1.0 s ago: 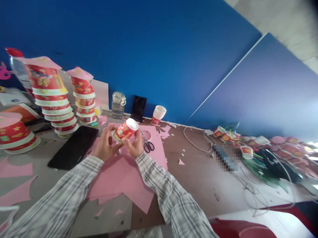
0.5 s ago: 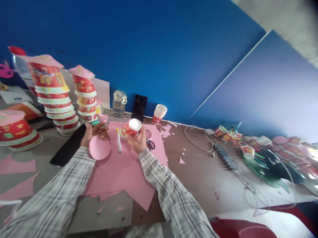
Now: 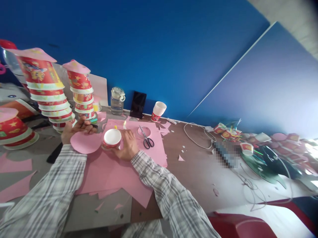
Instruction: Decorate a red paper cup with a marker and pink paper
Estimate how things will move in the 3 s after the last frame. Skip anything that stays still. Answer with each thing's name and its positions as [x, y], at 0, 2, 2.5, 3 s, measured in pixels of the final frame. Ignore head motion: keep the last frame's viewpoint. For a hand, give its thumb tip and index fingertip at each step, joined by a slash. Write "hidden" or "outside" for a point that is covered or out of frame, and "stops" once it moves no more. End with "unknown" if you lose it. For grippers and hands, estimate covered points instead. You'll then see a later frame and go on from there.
short red paper cup: [112, 139] [109, 132] stops
pink paper circle: hidden [121, 135] [129, 139] [127, 139]
right hand: [111, 147]/[117, 130] [140, 130]/[139, 126] [145, 143]/[147, 138] [147, 139]/[147, 132]

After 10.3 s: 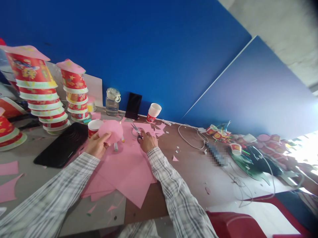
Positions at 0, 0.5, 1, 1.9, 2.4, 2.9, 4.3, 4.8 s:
pink paper circle: [111, 132] [101, 125] [106, 127] [111, 131] [113, 131] hidden [102, 125] [102, 124]
white marker with yellow cap: hidden [121, 136] [121, 136] [125, 138] [129, 140] [127, 141] [119, 126] [120, 127]
left hand: [112, 132]/[110, 130] [101, 126]/[99, 131] [106, 129]/[101, 135] [109, 131]/[109, 135] [111, 132]/[112, 139] unknown
right hand: [139, 139]/[142, 131] [127, 139]/[127, 132] [136, 134]/[135, 127] [121, 136]/[122, 129] [123, 150]/[127, 134] [121, 148]/[121, 138] [113, 136]/[118, 131] [119, 137]/[119, 132]

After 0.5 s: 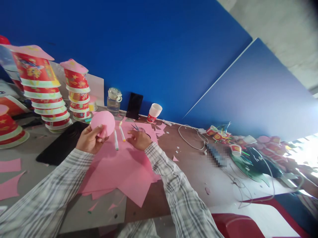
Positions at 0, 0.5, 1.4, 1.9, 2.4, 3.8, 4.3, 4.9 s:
pink paper circle: [103, 124] [107, 126] [112, 130] [114, 131] hidden [103, 124] [103, 123] [100, 122]
white marker with yellow cap: [122, 134] [122, 134] [127, 137] [130, 139] [128, 140] [120, 125] [121, 127] [123, 122]
left hand: [103, 125]/[100, 130] [107, 128]/[102, 133] [110, 130]/[110, 134] [112, 131]/[113, 138] unknown
right hand: [127, 138]/[127, 132] [137, 134]/[136, 126] [122, 135]/[122, 129] [124, 149]/[127, 134] [122, 147]/[122, 137] [114, 135]/[119, 130] [120, 136]/[120, 131] [117, 132]/[120, 129]

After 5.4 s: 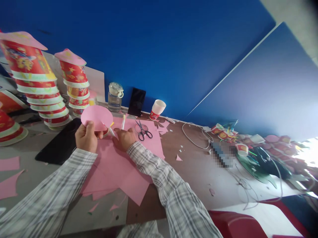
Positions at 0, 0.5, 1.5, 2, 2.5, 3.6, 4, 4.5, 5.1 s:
pink paper circle: [97, 118] [97, 118] [105, 121] [112, 126] [117, 129] [132, 142] [131, 142] [130, 141] [125, 139]
left hand: [93, 122]/[102, 125] [92, 122]/[101, 126] [100, 126]/[107, 129] [107, 129]/[112, 135] [114, 131]/[118, 138] [127, 146]/[126, 150] [125, 146]/[127, 148] [124, 146]/[129, 140] [119, 141]/[120, 147]

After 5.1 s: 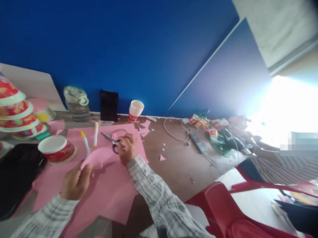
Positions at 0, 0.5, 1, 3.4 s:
pink paper circle: [98, 159] [92, 157] [103, 162] [107, 159]
left hand: [89, 165]/[93, 170] [84, 163]/[88, 168] [95, 169]/[98, 168] [101, 164]/[99, 170]
right hand: [119, 141]/[119, 138] [159, 125]/[154, 124] [115, 151]/[120, 132] [147, 112]/[149, 111]

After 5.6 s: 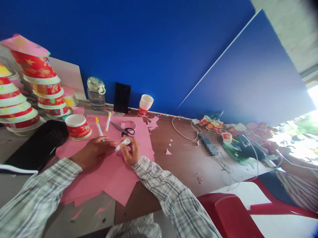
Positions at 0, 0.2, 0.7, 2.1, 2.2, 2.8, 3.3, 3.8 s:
white glue tube: [123, 144] [123, 144] [123, 144] [118, 146] [116, 149] [117, 151] [117, 151] [121, 148]
right hand: [122, 144]/[122, 141] [122, 143]/[121, 141] [120, 144]/[120, 142] [114, 150]/[114, 148] [113, 153]/[113, 151] [114, 151]/[115, 151] [115, 148]/[116, 148] [118, 145]/[119, 146]

